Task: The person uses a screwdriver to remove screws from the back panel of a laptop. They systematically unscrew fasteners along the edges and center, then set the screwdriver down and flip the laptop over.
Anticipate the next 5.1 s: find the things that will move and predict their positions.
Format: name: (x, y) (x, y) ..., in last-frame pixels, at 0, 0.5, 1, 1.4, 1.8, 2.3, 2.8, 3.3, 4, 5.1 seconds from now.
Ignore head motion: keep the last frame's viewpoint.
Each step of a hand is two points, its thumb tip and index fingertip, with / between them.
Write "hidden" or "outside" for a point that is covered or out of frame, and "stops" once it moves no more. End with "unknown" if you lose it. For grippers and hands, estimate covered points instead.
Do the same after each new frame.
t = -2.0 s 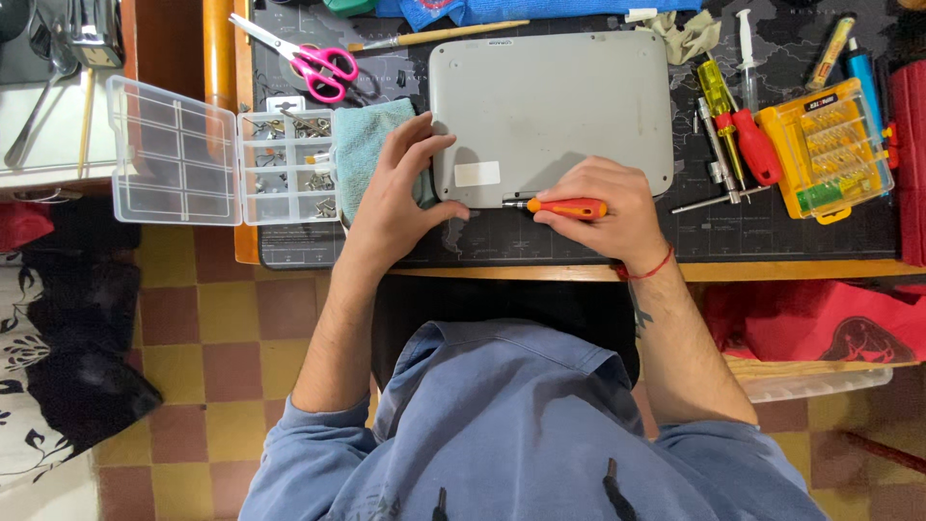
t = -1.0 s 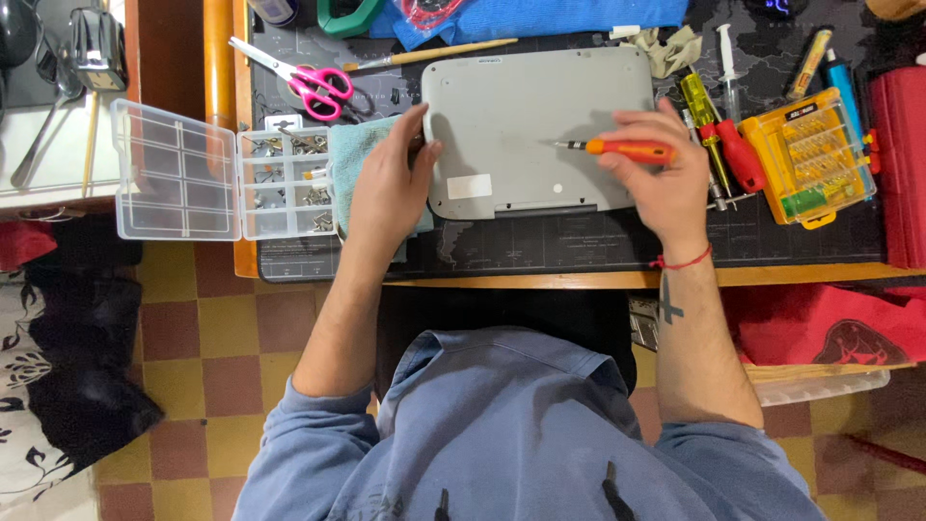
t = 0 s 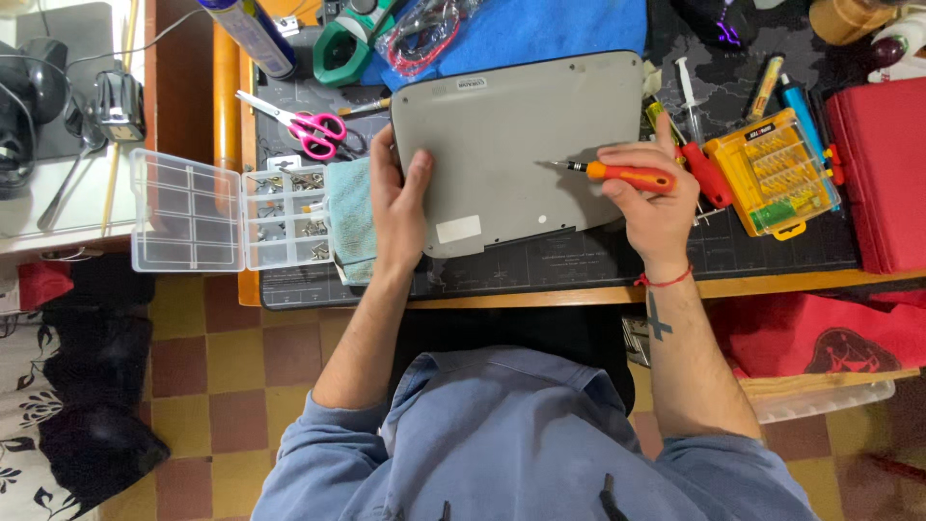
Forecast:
grey laptop: (521, 153) (544, 177) (528, 194) (550, 196) (600, 195) (621, 196) (622, 198) (550, 194) (531, 198) (526, 196)
orange and red precision screwdriver: (618, 174) (603, 187) (616, 201) (703, 187) (757, 196) (763, 236) (743, 247) (654, 245) (593, 270) (605, 255)
left hand: (422, 154)/(409, 122) (433, 202)/(410, 157) (429, 207)/(400, 166) (482, 200)/(467, 175) (603, 212)/(598, 170) (622, 207)/(613, 185) (617, 198)/(619, 187) (523, 197)/(501, 160) (519, 207)/(501, 178) (520, 209)/(498, 173)
right hand: (599, 181)/(604, 163) (574, 206)/(587, 169) (580, 214)/(583, 176) (672, 181)/(660, 157) (744, 190)/(720, 176) (713, 225)/(719, 216) (671, 225)/(679, 211) (581, 231)/(599, 211) (537, 233)/(545, 224) (536, 249)/(548, 228)

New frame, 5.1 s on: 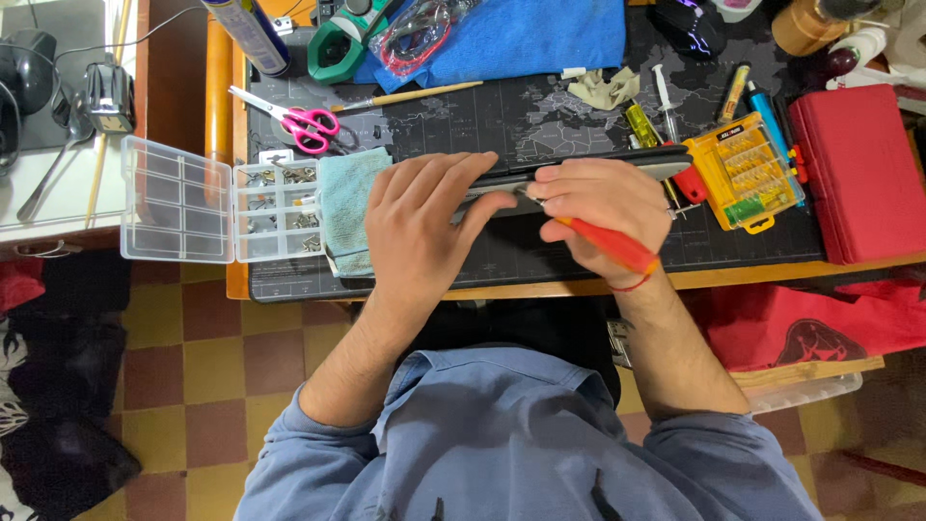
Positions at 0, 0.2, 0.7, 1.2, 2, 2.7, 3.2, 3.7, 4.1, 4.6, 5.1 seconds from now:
grey laptop: (518, 179) (507, 179) (505, 177) (499, 179) (504, 170) (494, 168) (494, 166) (490, 196) (495, 195) (489, 164) (485, 165)
orange and red precision screwdriver: (593, 234) (565, 244) (551, 243) (564, 181) (561, 224) (533, 237) (516, 253) (533, 179) (532, 146) (512, 243) (491, 256)
left hand: (512, 194)/(491, 158) (499, 197)/(482, 161) (499, 188)/(479, 156) (494, 185)/(482, 153) (498, 179)/(478, 147) (474, 188)/(450, 152) (476, 188)/(452, 156) (474, 184)/(451, 154) (477, 190)/(451, 156) (469, 187)/(446, 149) (466, 187)/(446, 154)
right hand: (528, 228)/(539, 211) (507, 226)/(517, 214) (495, 215)/(503, 202) (504, 180)/(517, 171) (493, 198)/(509, 190) (476, 219)/(484, 202) (466, 217)/(470, 205) (471, 178)/(487, 171) (477, 159)/(488, 162) (453, 220)/(458, 208) (445, 221)/(449, 208)

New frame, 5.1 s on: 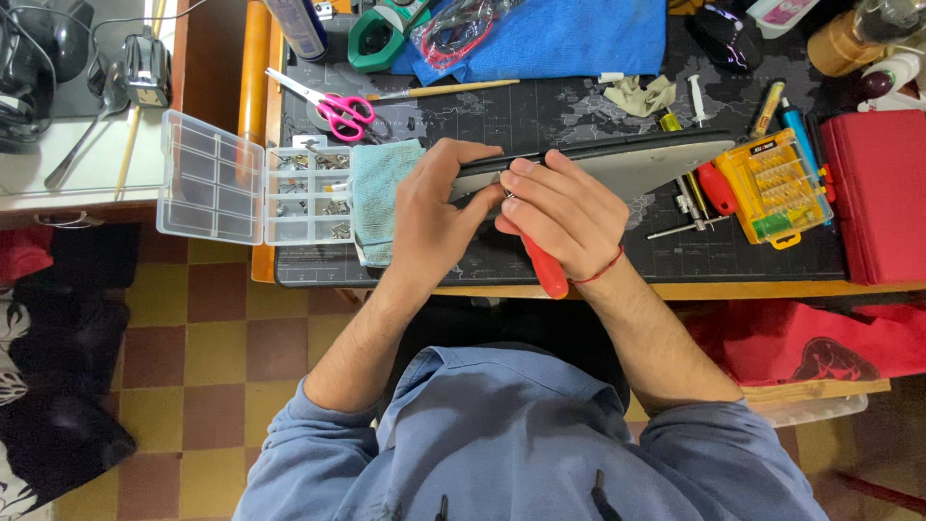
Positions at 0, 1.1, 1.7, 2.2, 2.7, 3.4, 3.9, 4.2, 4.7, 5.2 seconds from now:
grey laptop: (535, 159) (533, 194) (558, 153) (535, 195) (541, 194) (521, 178) (548, 163) (550, 166) (560, 163) (547, 164)
orange and red precision screwdriver: (537, 250) (558, 137) (537, 236) (557, 136) (544, 110) (580, 208) (574, 254) (579, 254) (580, 255) (597, 234)
left hand: (509, 181)/(494, 146) (520, 191)/(496, 158) (506, 176)/(492, 145) (520, 189)/(497, 156) (522, 198)/(495, 163) (515, 189)/(497, 155) (516, 185)/(495, 148) (531, 191)/(524, 149) (535, 189)/(534, 150) (533, 181)/(532, 147)
right hand: (492, 213)/(498, 200) (511, 153)/(517, 161) (489, 194)/(497, 185) (510, 156)/(514, 161) (507, 149)/(510, 159) (506, 212)/(520, 188) (519, 230)/(528, 217) (528, 222)/(535, 215) (531, 217)/(538, 210) (541, 202)/(544, 194)

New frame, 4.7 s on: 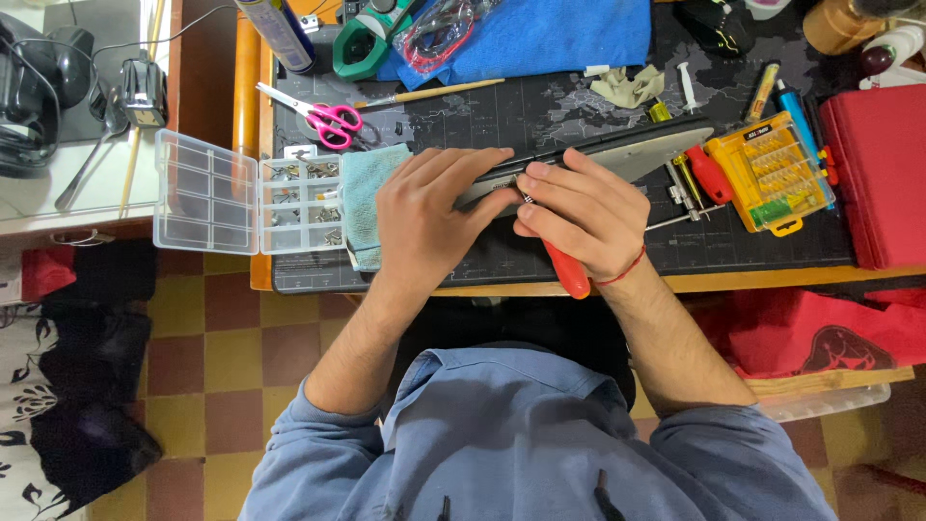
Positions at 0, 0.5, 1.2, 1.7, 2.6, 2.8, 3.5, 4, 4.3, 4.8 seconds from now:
grey laptop: (535, 162) (523, 163) (534, 194) (539, 188) (533, 165) (526, 167) (525, 172) (525, 165) (519, 170) (517, 190)
orange and red precision screwdriver: (558, 253) (571, 231) (578, 145) (568, 118) (580, 237) (588, 217) (571, 248) (552, 252) (565, 236) (583, 158)
right hand: (509, 217)/(514, 210) (513, 202)/(517, 194) (527, 163)/(526, 153) (526, 151)/(535, 169) (527, 208)/(518, 201) (524, 210)/(533, 197) (513, 225)/(520, 214) (502, 221)/(509, 208) (510, 213)/(512, 197) (518, 178)/(529, 174)

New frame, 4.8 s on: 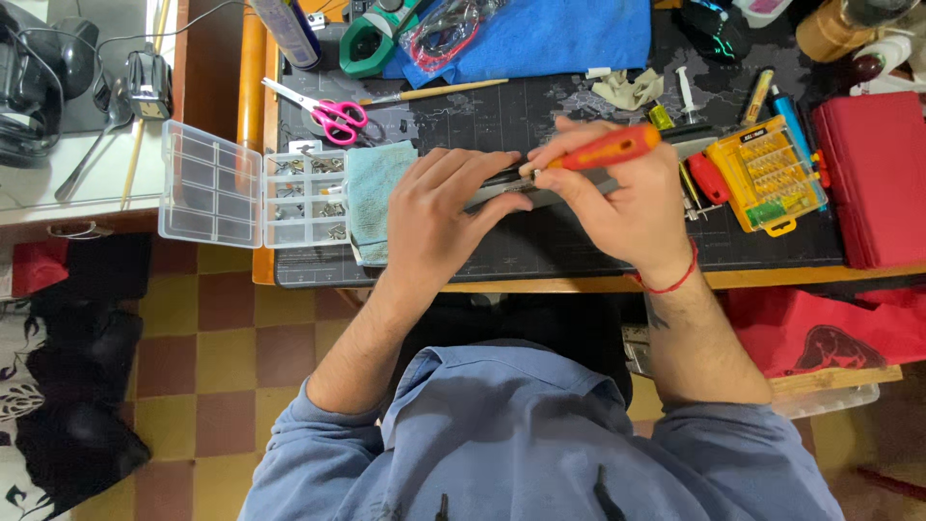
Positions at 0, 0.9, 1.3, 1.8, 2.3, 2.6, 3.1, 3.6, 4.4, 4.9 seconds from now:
grey laptop: (524, 185) (552, 167) (548, 164) (539, 164) (545, 163) (542, 162) (542, 159) (541, 155) (544, 172) (554, 167)
orange and red precision screwdriver: (590, 153) (614, 228) (609, 229) (602, 229) (604, 228) (582, 238) (610, 210) (610, 205) (609, 154) (664, 115)
left hand: (526, 195)/(514, 156) (536, 178)/(531, 137) (538, 170)/(534, 135) (539, 173)/(524, 138) (535, 172)/(523, 137) (536, 169)/(526, 137) (538, 164)/(529, 136) (538, 165)/(526, 137) (540, 172)/(530, 137) (530, 174)/(525, 128)
right hand: (527, 172)/(538, 169) (558, 203)/(566, 194) (553, 205)/(559, 193) (547, 203)/(553, 190) (552, 200)/(556, 189) (533, 198)/(543, 190) (554, 188)/(558, 179) (554, 186)/(558, 176) (553, 161)/(567, 150) (600, 128)/(600, 116)

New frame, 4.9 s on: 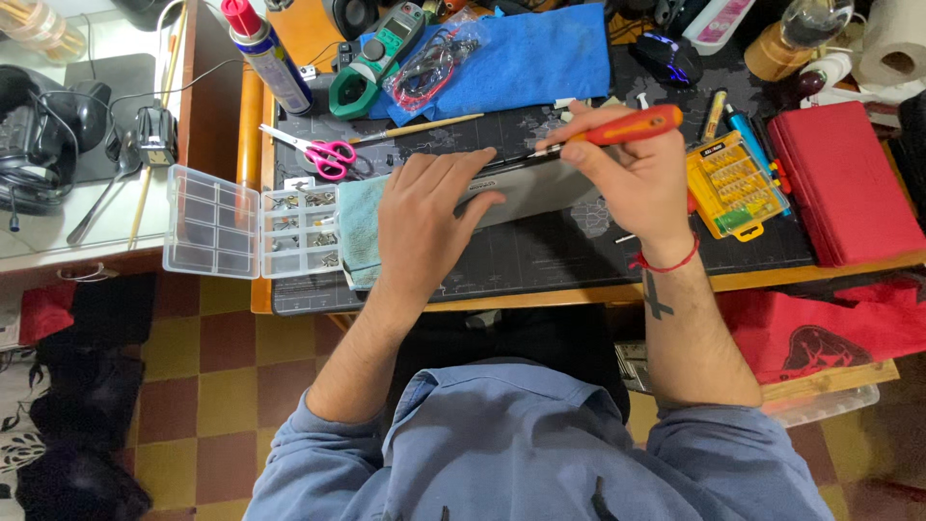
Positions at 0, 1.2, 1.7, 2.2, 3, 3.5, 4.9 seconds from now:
grey laptop: (521, 185) (506, 157) (529, 147) (548, 141) (539, 160) (542, 161) (531, 179)
orange and red precision screwdriver: (611, 133) (674, 127) (678, 195) (661, 199) (589, 231) (586, 236) (676, 203)
left hand: (501, 193)/(491, 152) (460, 175)/(425, 129) (541, 167)/(529, 101) (581, 168)/(550, 107) (507, 185)/(482, 142) (515, 188)/(488, 149) (527, 197)/(525, 155)
right hand: (556, 148)/(556, 138) (662, 119)/(636, 118) (630, 191)/(629, 166) (609, 192)/(619, 168) (528, 228)/(541, 204) (525, 227)/(539, 205) (631, 206)/(633, 184)

